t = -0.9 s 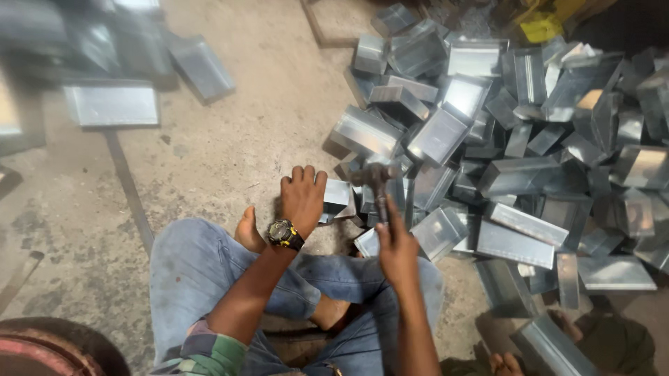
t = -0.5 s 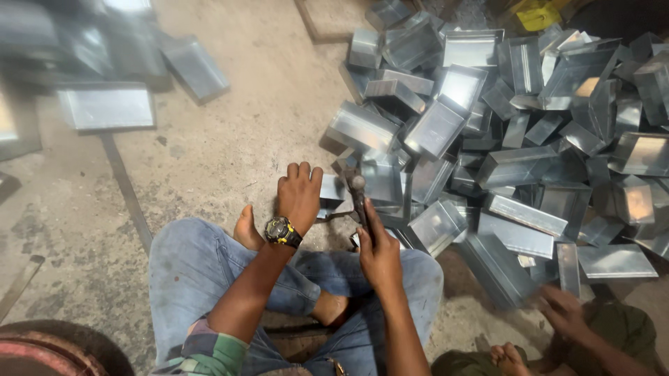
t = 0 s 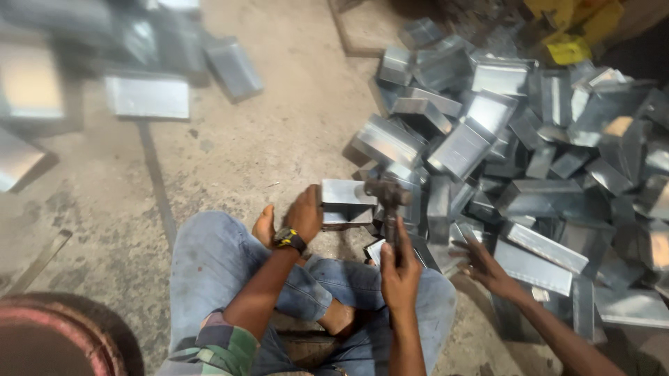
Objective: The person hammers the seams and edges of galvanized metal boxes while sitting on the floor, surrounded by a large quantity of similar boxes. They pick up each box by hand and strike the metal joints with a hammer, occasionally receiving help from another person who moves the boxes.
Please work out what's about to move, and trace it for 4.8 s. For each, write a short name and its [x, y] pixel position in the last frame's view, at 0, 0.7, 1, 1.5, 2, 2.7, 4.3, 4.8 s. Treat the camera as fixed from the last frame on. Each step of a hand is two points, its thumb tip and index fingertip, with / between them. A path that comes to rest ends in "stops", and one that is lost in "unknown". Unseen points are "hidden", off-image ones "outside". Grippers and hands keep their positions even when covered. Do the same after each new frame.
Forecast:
ball-peen hammer: [390, 216] [473, 233] [392, 222] [399, 224] [338, 199] [360, 213] [461, 230] [393, 228]
galvanized metal box: [343, 201] [321, 204] [320, 206] [326, 201] [337, 198] [336, 192] [351, 206] [349, 206]
left hand: [317, 203]/[315, 186] [334, 198]/[333, 194] [331, 199]/[331, 195] [326, 202]/[328, 186] [313, 199]/[311, 184] [313, 200]/[311, 183] [348, 196]/[348, 194] [344, 201]/[351, 188]
right hand: [381, 242]/[398, 215] [438, 245]/[466, 231] [390, 236]/[406, 214] [391, 247]/[406, 222] [352, 224]/[363, 197] [356, 239]/[371, 215] [470, 260]/[468, 243] [396, 253]/[411, 227]

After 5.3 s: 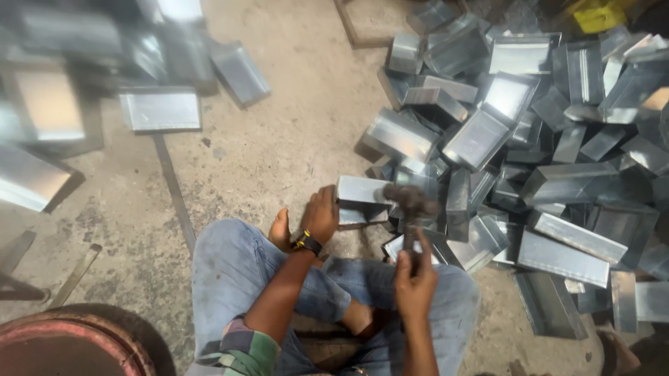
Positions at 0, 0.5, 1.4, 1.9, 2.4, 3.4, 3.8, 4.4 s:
ball-peen hammer: [410, 228] [470, 240] [402, 233] [384, 234] [408, 247] [418, 251] [418, 252] [412, 247]
galvanized metal box: [360, 198] [336, 206] [337, 208] [335, 205] [336, 230] hidden hidden hidden
galvanized metal box: [400, 138] [400, 138] [400, 138] [400, 138] [400, 138] [404, 145] [383, 167] [355, 198]
left hand: [337, 206]/[333, 185] [344, 209]/[345, 198] [342, 205]/[344, 200] [342, 206]/[346, 198] [327, 210]/[318, 215] [374, 176]/[380, 157] [371, 186]/[371, 180] [356, 222]/[361, 220]
right hand: [401, 251]/[421, 228] [450, 268]/[486, 248] [395, 257]/[412, 234] [383, 258]/[397, 235] [403, 264]/[414, 247] [405, 266]/[415, 258] [405, 268]/[414, 260] [402, 266]/[410, 255]

